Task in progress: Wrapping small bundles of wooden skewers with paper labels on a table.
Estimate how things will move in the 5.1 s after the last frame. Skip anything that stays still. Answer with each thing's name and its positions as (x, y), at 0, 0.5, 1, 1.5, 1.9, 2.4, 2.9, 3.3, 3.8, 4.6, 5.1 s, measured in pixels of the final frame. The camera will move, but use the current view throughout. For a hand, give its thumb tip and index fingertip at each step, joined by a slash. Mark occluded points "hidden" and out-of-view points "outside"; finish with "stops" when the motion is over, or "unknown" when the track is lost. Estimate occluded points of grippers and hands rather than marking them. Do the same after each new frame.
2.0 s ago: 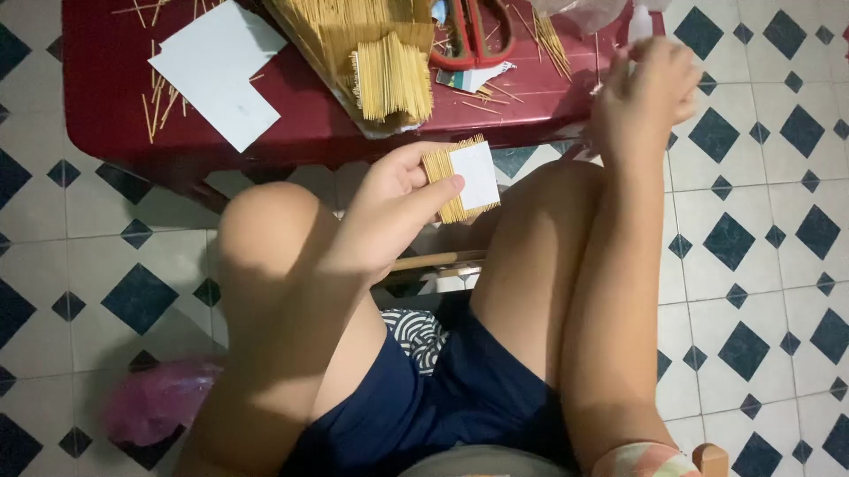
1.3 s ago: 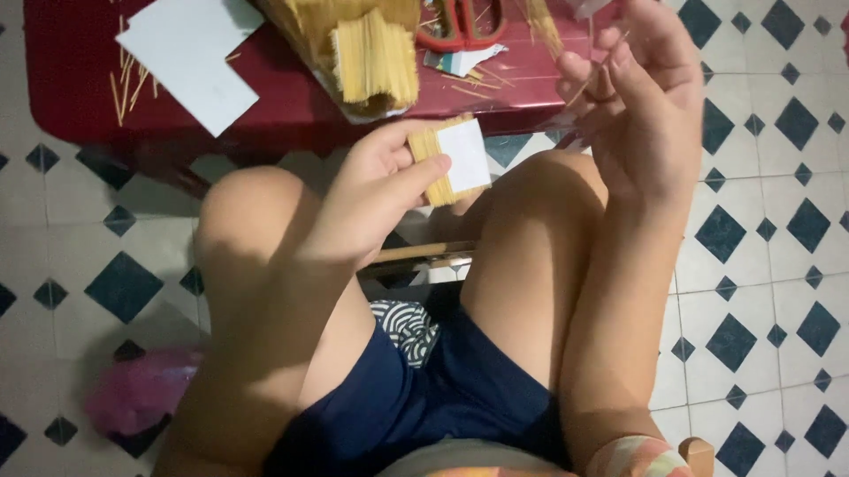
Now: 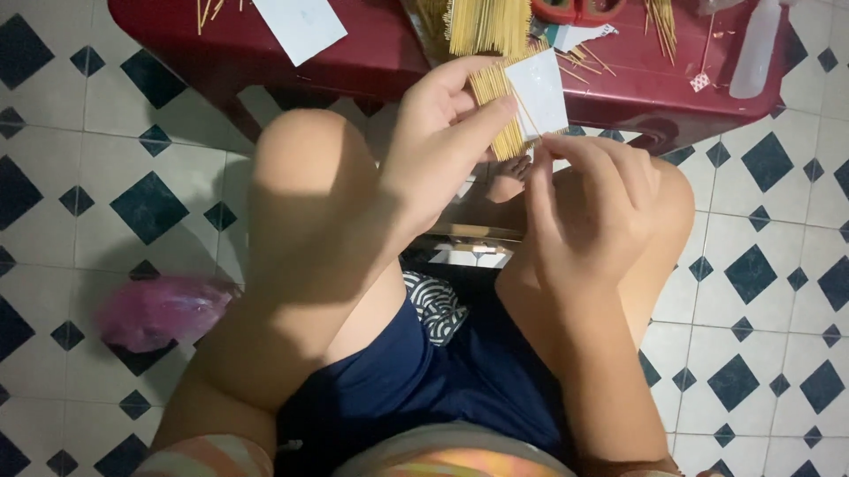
small white card lined with toothpicks: (521, 103) (523, 103) (517, 98) (520, 100) (522, 106) (528, 106) (523, 97) (518, 88) stops
wooden toothpick: (523, 105) (520, 101) (509, 92) hidden hidden hidden hidden hidden hidden hidden hidden
wooden toothpick: (708, 42) (708, 42) (708, 42) (708, 42) (708, 42) (645, 70) (562, 107) (555, 91) (553, 74) (517, 87) (505, 83)
left hand: (510, 98)/(511, 61) (512, 98)/(515, 64) (508, 96)/(502, 55) (515, 106)/(507, 63) (519, 109)/(510, 61) (532, 109)/(520, 65) (516, 101)/(509, 64) (504, 99)/(488, 57) (510, 101)/(503, 59) (505, 98)/(489, 59) (515, 101)/(501, 59)
right hand: (545, 152)/(540, 147) (536, 156)/(537, 138) (538, 163)/(528, 139) (555, 156)/(559, 129) (730, 60)/(731, 53) (716, 64)/(726, 60) (581, 118)/(584, 125) (562, 140)/(600, 129) (548, 131)/(566, 130) (551, 124)/(561, 135) (548, 125)/(555, 144)

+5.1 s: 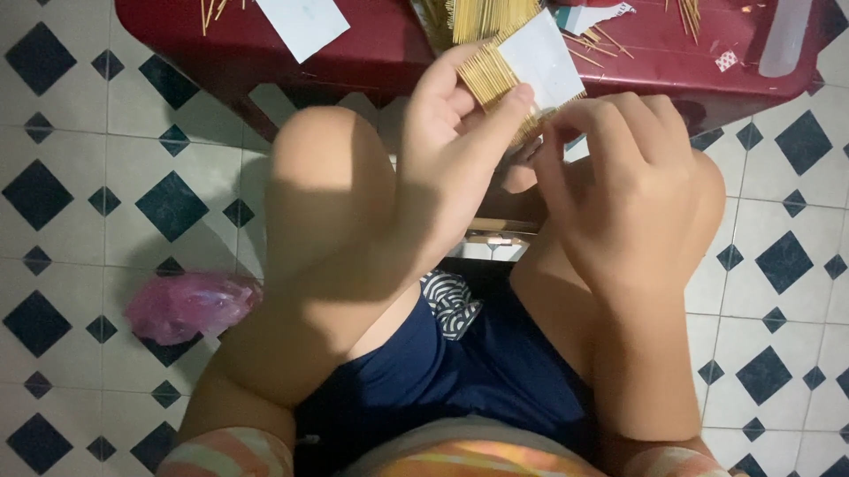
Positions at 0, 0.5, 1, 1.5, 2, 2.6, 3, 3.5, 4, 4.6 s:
wooden toothpick: hidden hidden hidden hidden hidden hidden (524, 65) (509, 64) (505, 65) hidden
left hand: (522, 91)/(507, 46) (505, 82)/(495, 43) (514, 84)/(495, 35) (479, 73)/(479, 45) (475, 71)/(473, 42) (477, 71)/(485, 43) (478, 72)/(477, 44) (506, 78)/(492, 35) stops
right hand: (557, 115)/(565, 135) (534, 134)/(538, 118) (543, 132)/(545, 112) (714, 20)/(706, 2) outside/(727, 4) (709, 11)/(702, 19) (549, 105)/(556, 103) (546, 97)/(538, 107) (548, 119)/(526, 114) (536, 137)/(517, 106)

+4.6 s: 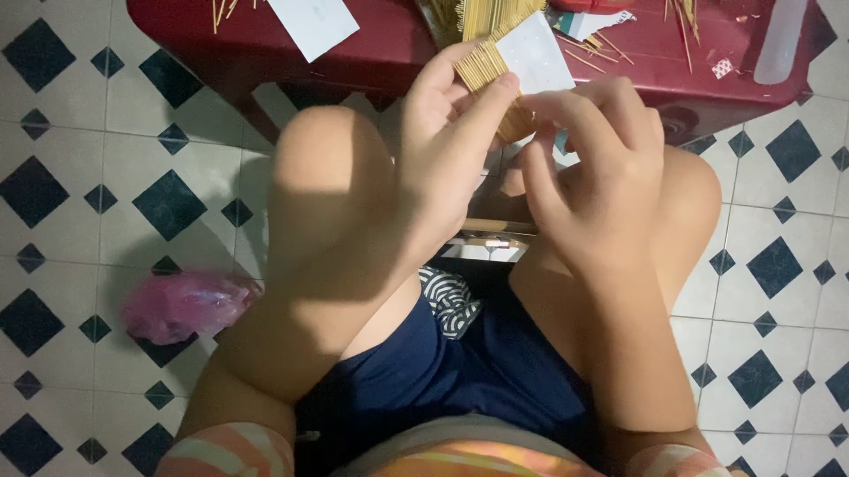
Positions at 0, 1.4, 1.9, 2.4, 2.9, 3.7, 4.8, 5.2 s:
small white card lined with toothpicks: (519, 73) (554, 142) (564, 137) (563, 127) (561, 119) (548, 86) (540, 88) (535, 87)
wooden toothpick: hidden hidden hidden hidden hidden (553, 89) (536, 79) hidden
left hand: (510, 76)/(501, 39) (557, 149)/(570, 53) (562, 146)/(575, 87) (557, 135)/(561, 95) (554, 126)/(560, 84) (531, 93)/(524, 56) (541, 93)/(529, 59) (538, 94)/(522, 33)
right hand: (542, 137)/(524, 107) (523, 187)/(556, 93) (707, 36)/(755, 7) (696, 73)/(694, 79) (715, 89)/(703, 86) (578, 115)/(580, 131) (565, 138)/(558, 133) (554, 144)/(565, 103)

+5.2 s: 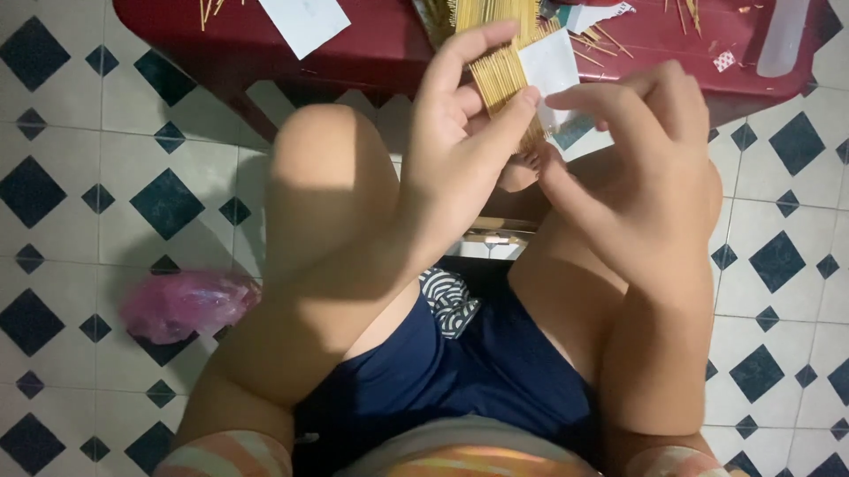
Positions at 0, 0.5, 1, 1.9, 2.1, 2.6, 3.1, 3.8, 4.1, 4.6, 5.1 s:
small white card lined with toothpicks: (528, 86) (530, 98) (533, 100) (530, 94) (530, 93) (539, 97) (533, 85) (525, 76) (521, 70) (511, 59) (513, 60)
left hand: (531, 94)/(515, 30) (530, 93)/(532, 48) (530, 90)/(543, 47) (532, 95)/(523, 36) (534, 96)/(522, 33) (543, 101)/(534, 39) (527, 90)/(516, 34) (517, 82)/(504, 32) (510, 78)/(496, 29) (502, 73)/(491, 22) (511, 71)/(495, 23)
right hand: (548, 145)/(559, 102) (531, 154)/(563, 104) (528, 155)/(544, 108) (523, 165)/(538, 117) (624, 85)/(651, 85) (716, 15)/(708, 21) (732, 24)/(712, 23) (687, 13)/outside (666, 24)/(659, 26) (555, 95)/(545, 104) (542, 106)/(536, 102)

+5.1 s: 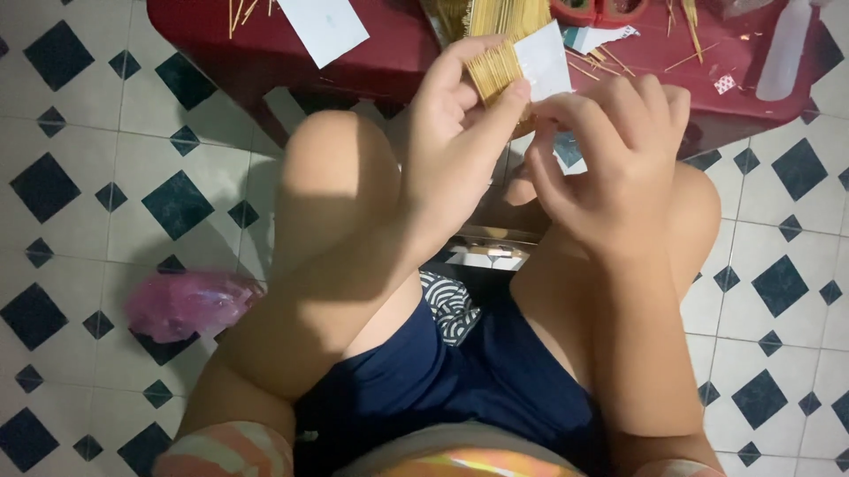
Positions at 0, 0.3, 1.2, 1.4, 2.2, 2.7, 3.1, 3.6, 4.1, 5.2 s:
small white card lined with toothpicks: (523, 76) (523, 79) (525, 94) (524, 97) (524, 96) (534, 94) (529, 99) stops
left hand: (521, 85)/(507, 41) (522, 86)/(510, 48) (518, 91)/(510, 56) (516, 97)/(509, 65) (508, 89)/(508, 64) (516, 92)/(513, 59) (512, 96)/(512, 63) (507, 96)/(512, 67) (509, 97)/(511, 64) (514, 98)/(517, 69)
right hand: (549, 119)/(543, 115) (538, 131)/(543, 116) (715, 55)/(714, 38) (714, 50)/(694, 37) (707, 34)/(717, 24) (668, 43)/(674, 40) outside (744, 25)/(729, 9) (711, 49)/(715, 14) (741, 43)/(723, 30)

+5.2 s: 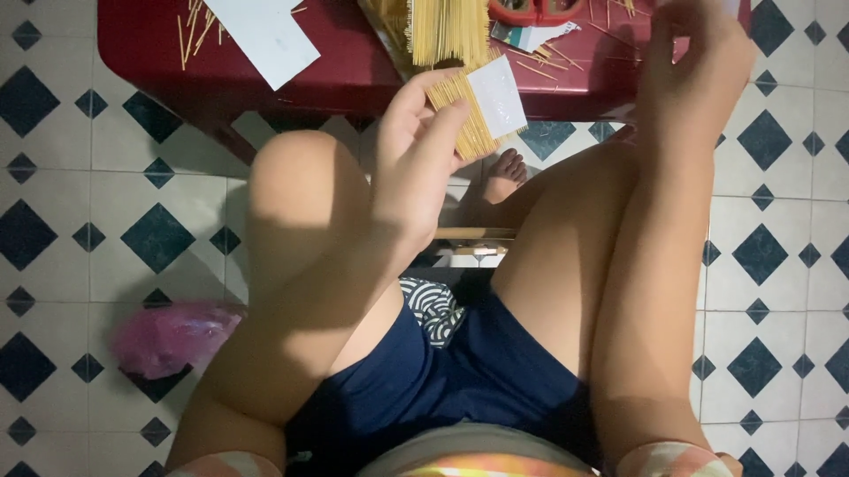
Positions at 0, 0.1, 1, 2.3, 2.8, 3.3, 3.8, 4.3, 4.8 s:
wooden toothpick: hidden hidden hidden (499, 100) (480, 89) (478, 86) (469, 81) hidden hidden
left hand: (461, 103)/(462, 75) (463, 105)/(463, 76) (470, 113)/(478, 86) (482, 104)/(468, 70) (482, 95)/(471, 71) (479, 91)/(468, 62) (471, 92)/(459, 63) (473, 101)/(463, 65) (482, 98)/(460, 68)
right hand: (675, 30)/(656, 19) (681, 23)/(667, 15) (658, 22)/(656, 20) (525, 122)/(528, 109) (522, 125)/(513, 127) (507, 127)/(504, 126) (496, 140)/(490, 125) (618, 55)/(608, 43) (636, 24)/(639, 20)

